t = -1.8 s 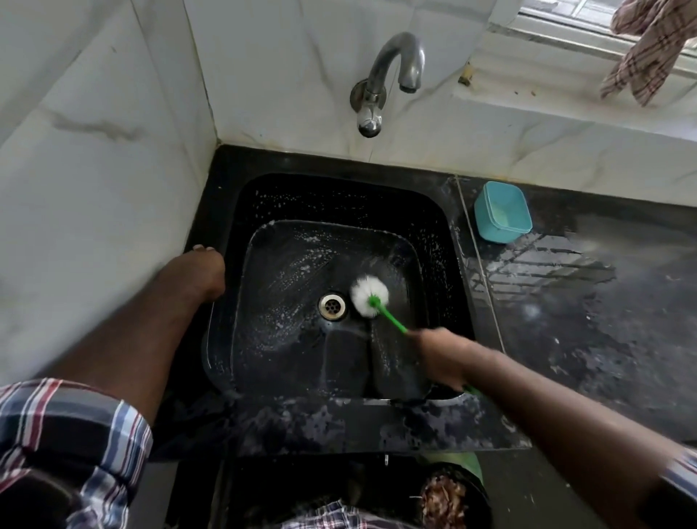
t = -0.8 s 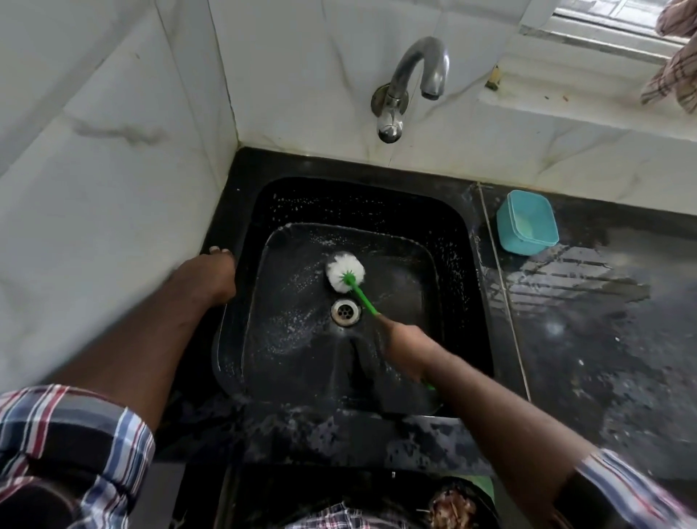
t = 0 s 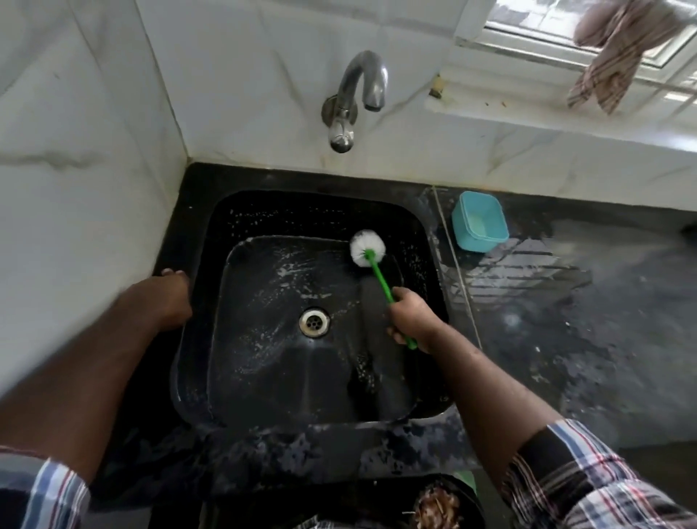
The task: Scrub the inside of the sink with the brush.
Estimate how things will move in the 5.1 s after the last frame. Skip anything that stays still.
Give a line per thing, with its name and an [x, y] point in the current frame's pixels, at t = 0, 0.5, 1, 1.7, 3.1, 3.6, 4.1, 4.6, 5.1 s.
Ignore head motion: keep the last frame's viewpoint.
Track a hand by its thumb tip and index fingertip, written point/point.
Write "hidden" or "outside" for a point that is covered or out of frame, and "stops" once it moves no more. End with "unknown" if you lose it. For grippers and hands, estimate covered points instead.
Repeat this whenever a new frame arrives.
green-handled scrub brush with white bristles: [384, 287] [381, 309] [386, 371] [269, 394] [225, 313] [303, 375] [246, 344] [223, 312] [218, 292]
left hand: [179, 308]/[175, 285] [382, 319]/[378, 337] [365, 389]/[364, 386] [221, 388]/[209, 397] [201, 304]/[189, 289] [282, 364]/[261, 360] [213, 349]/[203, 343] [198, 335]/[189, 326] [196, 325]/[188, 317]
right hand: [392, 315]/[388, 296] [387, 323]/[376, 322] [427, 345]/[421, 331] [435, 319]/[424, 310] [432, 316]/[421, 308] [448, 323]/[437, 313] [435, 320]/[423, 312] [408, 328]/[395, 320] [412, 339]/[400, 331]

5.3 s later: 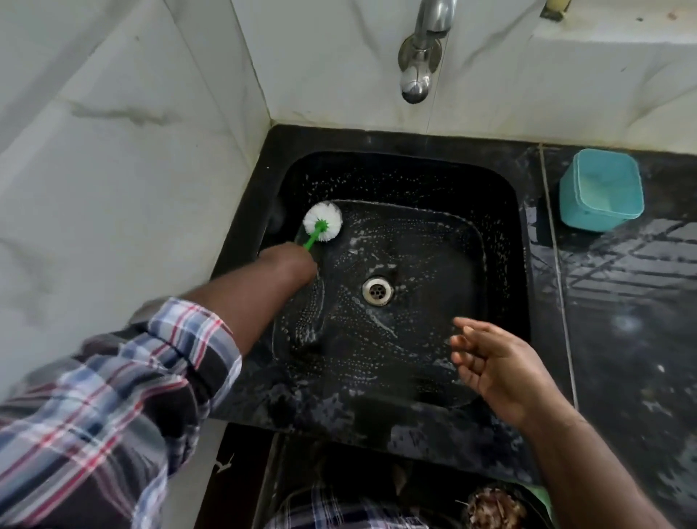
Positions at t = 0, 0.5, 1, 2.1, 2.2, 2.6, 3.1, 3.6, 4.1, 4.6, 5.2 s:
green-handled scrub brush with white bristles: [306, 248] [349, 303] [360, 276] [327, 240] [359, 233] [418, 288] [443, 302] [469, 294] [469, 258] [487, 323] [516, 279]
left hand: [296, 276]/[291, 272] [355, 335]/[360, 344] [249, 268]/[255, 217] [255, 260]/[266, 197] [256, 261]/[266, 197] [260, 260]/[266, 195] [253, 263]/[262, 232] [257, 259]/[259, 215] [252, 258]/[259, 211] [253, 265]/[261, 211] [253, 266]/[261, 211]
right hand: [463, 331]/[450, 321] [348, 299]/[341, 314] [374, 308]/[370, 287] [337, 268]/[339, 248] [364, 260]/[365, 246] [427, 319]/[431, 294] [455, 340]/[452, 308] [473, 312]/[471, 311] [473, 282]/[473, 280] [501, 351]/[496, 340] [540, 287]/[532, 276]

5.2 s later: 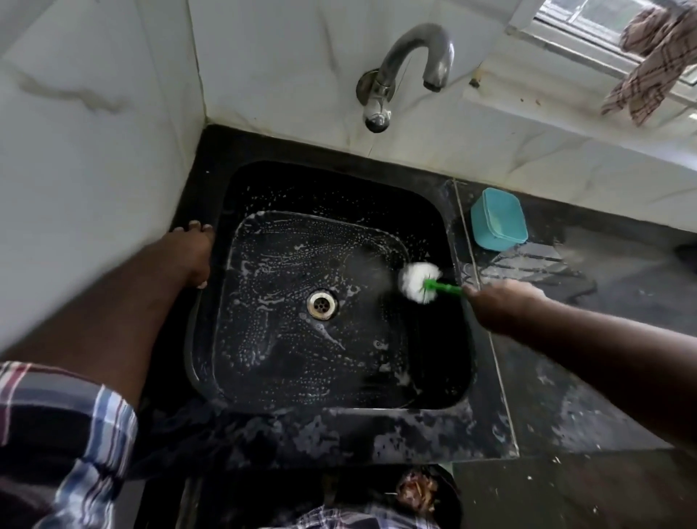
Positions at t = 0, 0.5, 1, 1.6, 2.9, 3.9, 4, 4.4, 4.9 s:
green-handled scrub brush with white bristles: [457, 290] [348, 256] [303, 375] [459, 348] [350, 322] [356, 300] [359, 317] [366, 329] [373, 322]
right hand: [478, 297]/[467, 287] [343, 273]/[344, 275] [348, 383]/[311, 374] [477, 360]/[463, 357] [377, 338]/[364, 329] [379, 309]/[369, 309] [381, 330]/[369, 330] [388, 339]/[372, 336] [397, 332]/[379, 325]

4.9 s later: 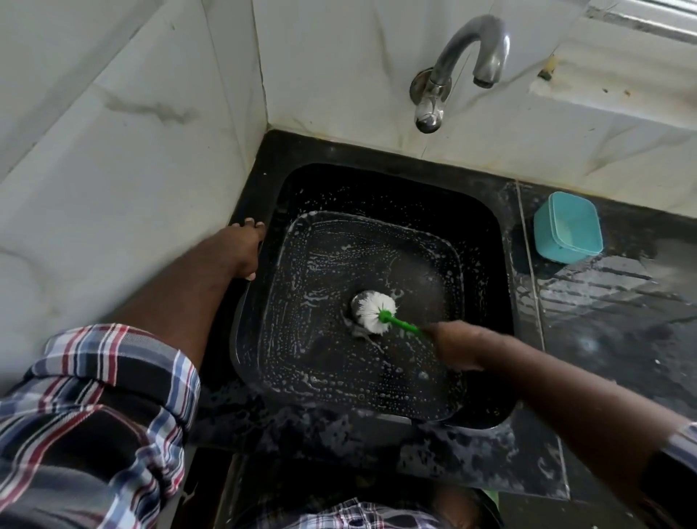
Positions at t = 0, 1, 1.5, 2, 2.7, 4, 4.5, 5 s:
green-handled scrub brush with white bristles: [414, 329] [421, 304] [392, 324] [420, 326] [419, 325] [412, 328] [427, 308] [397, 327]
right hand: [439, 342]/[421, 332] [428, 313]/[413, 297] [412, 341]/[395, 329] [440, 340]/[433, 335] [442, 337]/[424, 334] [438, 345]/[426, 335] [441, 326]/[428, 316] [418, 352]/[406, 344]

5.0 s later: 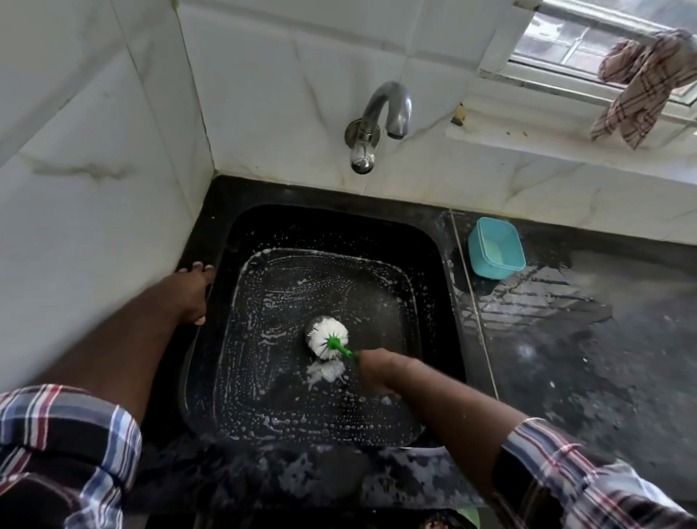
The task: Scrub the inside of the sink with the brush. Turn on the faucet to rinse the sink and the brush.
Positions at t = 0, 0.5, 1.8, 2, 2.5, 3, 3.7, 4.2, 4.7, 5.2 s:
green-handled scrub brush with white bristles: [353, 356] [362, 369] [371, 382] [378, 382] [392, 370] [376, 363] [366, 342] [381, 353] [305, 332] [294, 336]
left hand: [198, 319]/[206, 263] [198, 320]/[202, 262] [349, 383]/[337, 378] [355, 384]/[340, 371] [354, 385]/[344, 375] [350, 387]/[341, 385] [358, 341]/[364, 333] [388, 359]/[391, 363] [304, 339]/[312, 332] [295, 343]/[300, 335]
right hand: [374, 378]/[364, 372] [371, 386]/[362, 373] [394, 419]/[394, 409] [407, 417]/[407, 411] [417, 405]/[413, 398] [391, 405]/[389, 389] [351, 394]/[341, 393] [402, 380]/[389, 378] [358, 144]/[354, 153] [352, 141]/[354, 147]

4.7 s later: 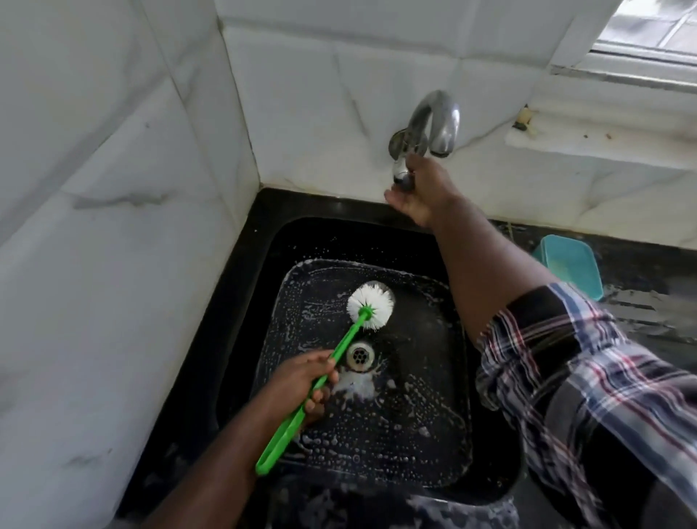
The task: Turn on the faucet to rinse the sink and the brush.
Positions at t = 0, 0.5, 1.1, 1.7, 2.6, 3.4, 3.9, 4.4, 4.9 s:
green-handled scrub brush with white bristles: [335, 358] [323, 361] [332, 365] [337, 353] [325, 339] [326, 324] [333, 328] [323, 326] [316, 327]
left hand: [333, 366]/[342, 358] [323, 369]/[330, 360] [333, 366]/[342, 366] [341, 365]/[342, 337] [322, 366]/[321, 328] [313, 344]/[318, 316] [319, 350]/[323, 321] [310, 344]/[313, 321] [300, 346]/[308, 317]
right hand: [402, 157]/[397, 166] [394, 154]/[398, 160] [398, 200]/[392, 203] [410, 206]/[392, 222] [409, 191]/[390, 204] [405, 162]/[415, 163] [401, 162]/[407, 162] [395, 222]/[393, 229] [414, 207]/[397, 213]

